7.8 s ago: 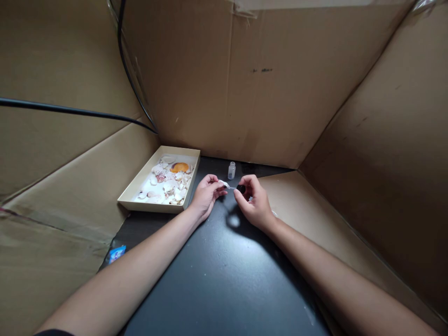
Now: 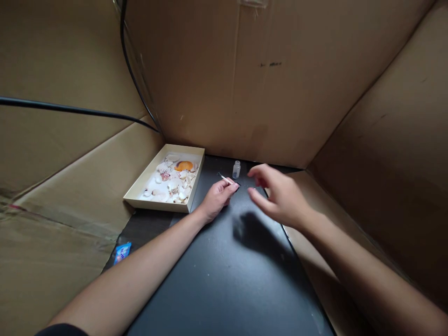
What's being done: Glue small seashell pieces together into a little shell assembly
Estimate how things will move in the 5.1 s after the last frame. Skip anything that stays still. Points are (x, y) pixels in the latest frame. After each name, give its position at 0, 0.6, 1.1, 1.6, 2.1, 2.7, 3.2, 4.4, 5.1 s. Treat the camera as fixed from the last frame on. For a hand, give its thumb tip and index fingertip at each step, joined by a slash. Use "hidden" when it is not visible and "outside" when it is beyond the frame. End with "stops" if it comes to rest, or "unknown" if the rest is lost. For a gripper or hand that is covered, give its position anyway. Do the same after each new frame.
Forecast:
small white seashell assembly: hidden (227, 185) (229, 188) (231, 189) (231, 189) (227, 192) (223, 194) stops
black glue cap with brush applicator: (232, 183) (245, 193) (256, 172) (249, 143) (238, 156) (245, 160) (238, 161) (240, 160) (245, 157)
left hand: (240, 184)/(234, 190) (231, 193)/(229, 180) (232, 193)/(234, 184) (234, 191)/(234, 187) (235, 190)/(235, 188) (231, 189)/(227, 185) (226, 173)/(228, 185) stops
right hand: (249, 189)/(248, 176) (241, 195)/(237, 190) (252, 173)/(247, 172) (244, 145)/(246, 144) (235, 158)/(235, 156) (242, 156)/(241, 161) (237, 152)/(234, 164) (234, 154)/(235, 164) (241, 153)/(243, 160)

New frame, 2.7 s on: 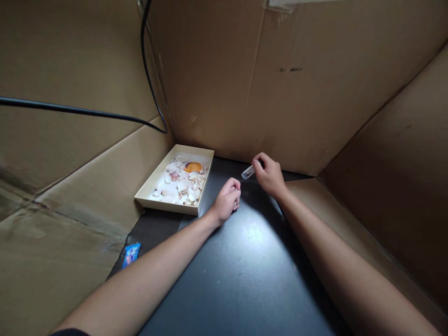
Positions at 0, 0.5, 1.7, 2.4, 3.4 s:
left hand: (242, 194)/(238, 190) (239, 178)/(240, 189) (242, 180)/(241, 190) (241, 180)/(241, 187) (236, 183)/(236, 184)
right hand: (254, 161)/(253, 166) (251, 157)/(247, 168) (248, 159)/(248, 169) (255, 158)/(256, 165) (245, 164)/(245, 167)

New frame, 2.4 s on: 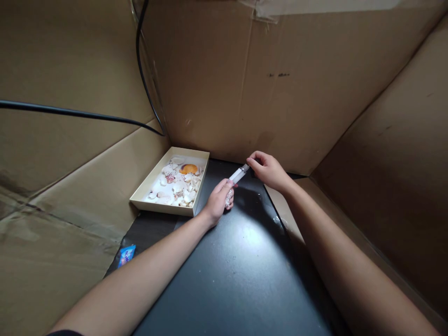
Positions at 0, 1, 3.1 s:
black glue cap with brush applicator: (251, 162) (244, 167) (234, 185)
right hand: (248, 159)/(249, 166) (239, 164)/(240, 168) unknown

